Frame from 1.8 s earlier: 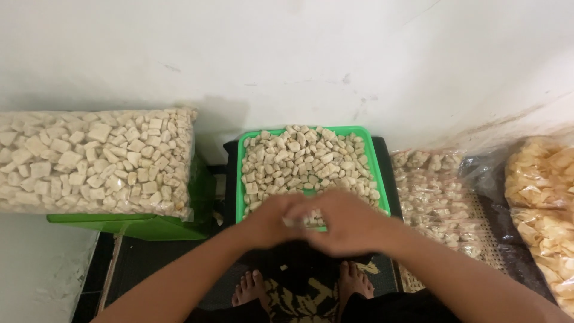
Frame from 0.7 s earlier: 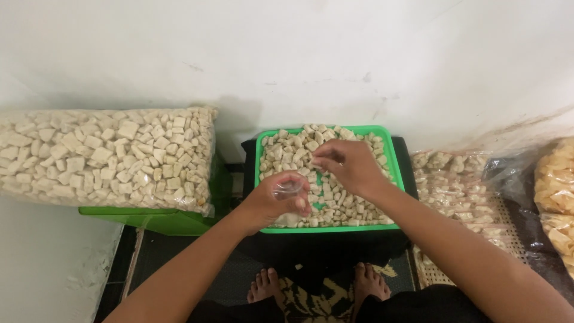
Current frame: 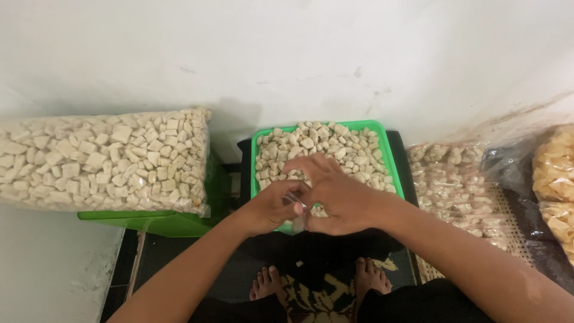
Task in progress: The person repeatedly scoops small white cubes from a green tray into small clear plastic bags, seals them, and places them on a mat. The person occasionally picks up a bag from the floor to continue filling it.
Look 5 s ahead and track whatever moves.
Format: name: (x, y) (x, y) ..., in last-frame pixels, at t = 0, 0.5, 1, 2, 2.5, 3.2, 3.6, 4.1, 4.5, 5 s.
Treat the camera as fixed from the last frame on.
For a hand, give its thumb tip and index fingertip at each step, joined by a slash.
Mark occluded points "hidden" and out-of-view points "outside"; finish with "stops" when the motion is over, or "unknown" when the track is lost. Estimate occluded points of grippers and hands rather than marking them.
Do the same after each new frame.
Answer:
small clear plastic bag: (297, 212) (290, 196) (276, 186) (287, 198) (285, 209) (297, 199) (281, 192) (274, 189) (285, 190) (288, 203)
small white cube: hidden hidden hidden hidden hidden hidden hidden hidden (300, 164) (287, 196)
left hand: (307, 204)/(314, 199) (305, 197)/(311, 191) (236, 156)/(290, 171) (275, 165)/(305, 181) (289, 167)/(307, 192) (302, 187)/(311, 193) (275, 170)/(300, 199) (257, 159)/(298, 185) (272, 165)/(303, 196) (296, 162)/(301, 178)
right hand: (299, 222)/(311, 221) (293, 198)/(294, 200) (311, 188)/(304, 179) (300, 184)/(291, 183) (288, 221)/(286, 216) (299, 197)/(288, 187) (309, 161)/(302, 157) (328, 194)/(321, 189) (301, 168)/(303, 159) (288, 209)/(291, 196)

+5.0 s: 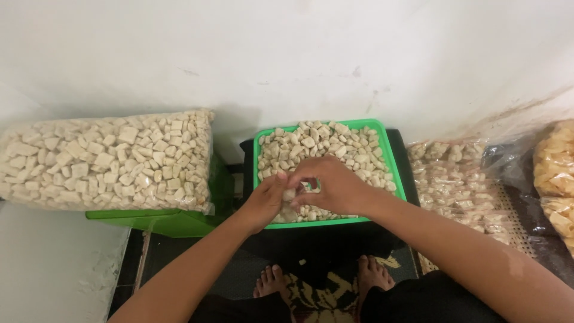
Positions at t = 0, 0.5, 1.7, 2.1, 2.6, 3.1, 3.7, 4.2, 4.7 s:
small clear plastic bag: (290, 201) (290, 202) (287, 188) (279, 186) (288, 192) (292, 193) (291, 196) (293, 192) (289, 193)
small white cube: hidden hidden hidden hidden (295, 172) (297, 178) (291, 196) hidden hidden
left hand: (298, 160)/(302, 176) (293, 169)/(313, 189) (289, 176)/(299, 178) (253, 159)/(297, 175) (287, 165)/(300, 169) (293, 162)/(306, 167) (294, 167)/(304, 178) (302, 179)/(312, 188) (301, 186)/(310, 191)
right hand: (290, 206)/(293, 194) (293, 196)/(288, 196) (323, 169)/(314, 169) (323, 188)/(316, 185) (293, 177)/(294, 169) (296, 182)/(294, 173) (292, 195)/(293, 184) (300, 177)/(299, 177) (298, 180)/(297, 180)

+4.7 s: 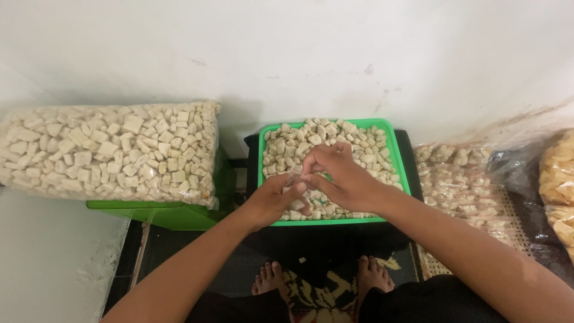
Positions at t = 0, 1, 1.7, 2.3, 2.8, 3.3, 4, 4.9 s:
small clear plastic bag: (296, 190) (292, 181) (297, 188) (296, 190) (297, 194) (278, 181) (282, 182) (294, 181)
small white cube: hidden (319, 159) (299, 178) hidden hidden hidden hidden hidden
left hand: (309, 183)/(317, 189) (276, 159)/(307, 181) (289, 163)/(315, 187) (298, 158)/(299, 169) (309, 181)/(319, 183) (247, 152)/(294, 169) (258, 155)/(298, 164) (284, 160)/(305, 163)
right hand: (306, 178)/(305, 177) (318, 162)/(319, 156) (304, 178)/(302, 175) (302, 172)/(289, 179) (304, 181)/(295, 179) (320, 198)/(312, 186) (307, 199)/(301, 194) (307, 171)/(306, 154)

